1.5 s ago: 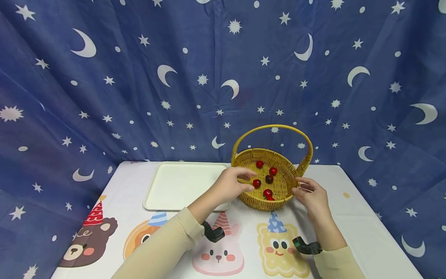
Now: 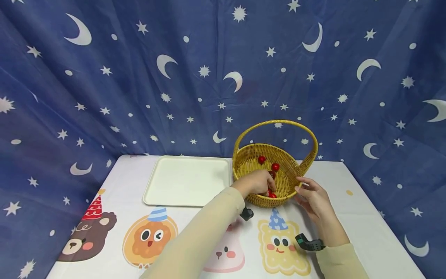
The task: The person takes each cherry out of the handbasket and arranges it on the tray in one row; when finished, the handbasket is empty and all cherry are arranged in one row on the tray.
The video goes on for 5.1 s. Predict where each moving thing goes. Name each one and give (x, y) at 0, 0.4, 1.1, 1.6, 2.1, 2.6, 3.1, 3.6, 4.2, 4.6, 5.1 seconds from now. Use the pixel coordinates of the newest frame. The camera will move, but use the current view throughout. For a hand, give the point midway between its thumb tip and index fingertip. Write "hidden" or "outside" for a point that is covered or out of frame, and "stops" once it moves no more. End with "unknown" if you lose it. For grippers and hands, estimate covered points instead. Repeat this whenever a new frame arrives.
red cherry: (270, 191) (270, 190) (236, 161) (222, 178) stops
red cherry: (259, 179) (259, 179) (259, 179) (259, 179) (259, 179) (259, 179) (259, 179) (265, 177) (237, 162) (212, 174) (212, 177)
left hand: (270, 193) (270, 193) (240, 162) (223, 178) (229, 166) (264, 175) (261, 178) (269, 181) (242, 163) (215, 174) (215, 178)

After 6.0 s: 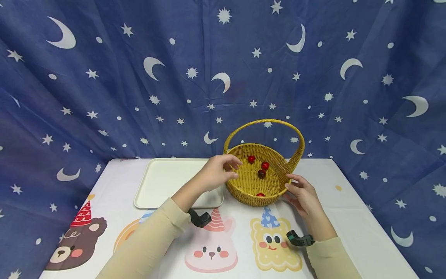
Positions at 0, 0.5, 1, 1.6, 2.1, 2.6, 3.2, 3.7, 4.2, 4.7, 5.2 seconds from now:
red cherry: (261, 195) (261, 195) (261, 192) (244, 170) (189, 178) stops
left hand: (239, 171) (260, 187) (261, 193) (248, 173) (194, 177) (194, 179) (190, 174) (202, 170) (256, 171) (263, 178) (264, 181)

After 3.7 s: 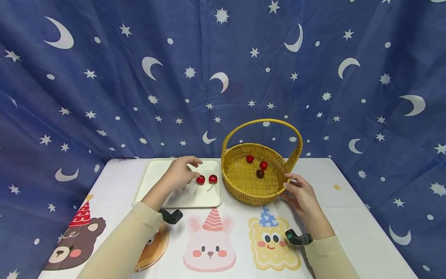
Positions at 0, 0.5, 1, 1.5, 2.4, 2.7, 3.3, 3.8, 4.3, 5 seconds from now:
dark red cherry: (260, 174) (260, 174) (260, 175) (260, 175) (187, 174) (172, 179) stops
left hand: (200, 170) (255, 170) (262, 177) (263, 180) (190, 175) (174, 180) (175, 179) (182, 169) (243, 170) (259, 168)

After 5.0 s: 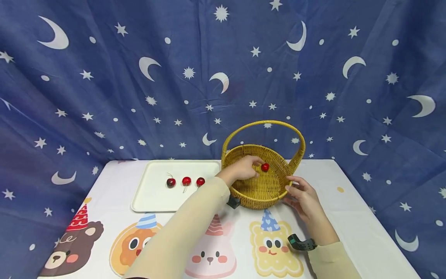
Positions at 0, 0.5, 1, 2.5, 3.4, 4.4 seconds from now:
red cherry: (265, 167) (265, 168) (260, 177) (159, 176) (159, 182) (159, 182)
left hand: (261, 170) (266, 172) (260, 181) (162, 177) (163, 182) (235, 180)

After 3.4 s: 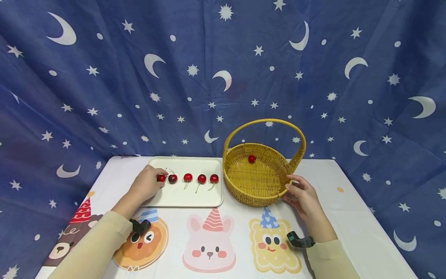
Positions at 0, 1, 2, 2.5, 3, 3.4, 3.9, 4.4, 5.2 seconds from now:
red cherry: (252, 159) (252, 159) hidden hidden (257, 165) (263, 166) (207, 168) (152, 172) (150, 177)
left hand: (165, 178) (236, 177) (264, 154) (260, 160) (258, 168) (264, 171) (210, 170) (155, 173) (151, 178)

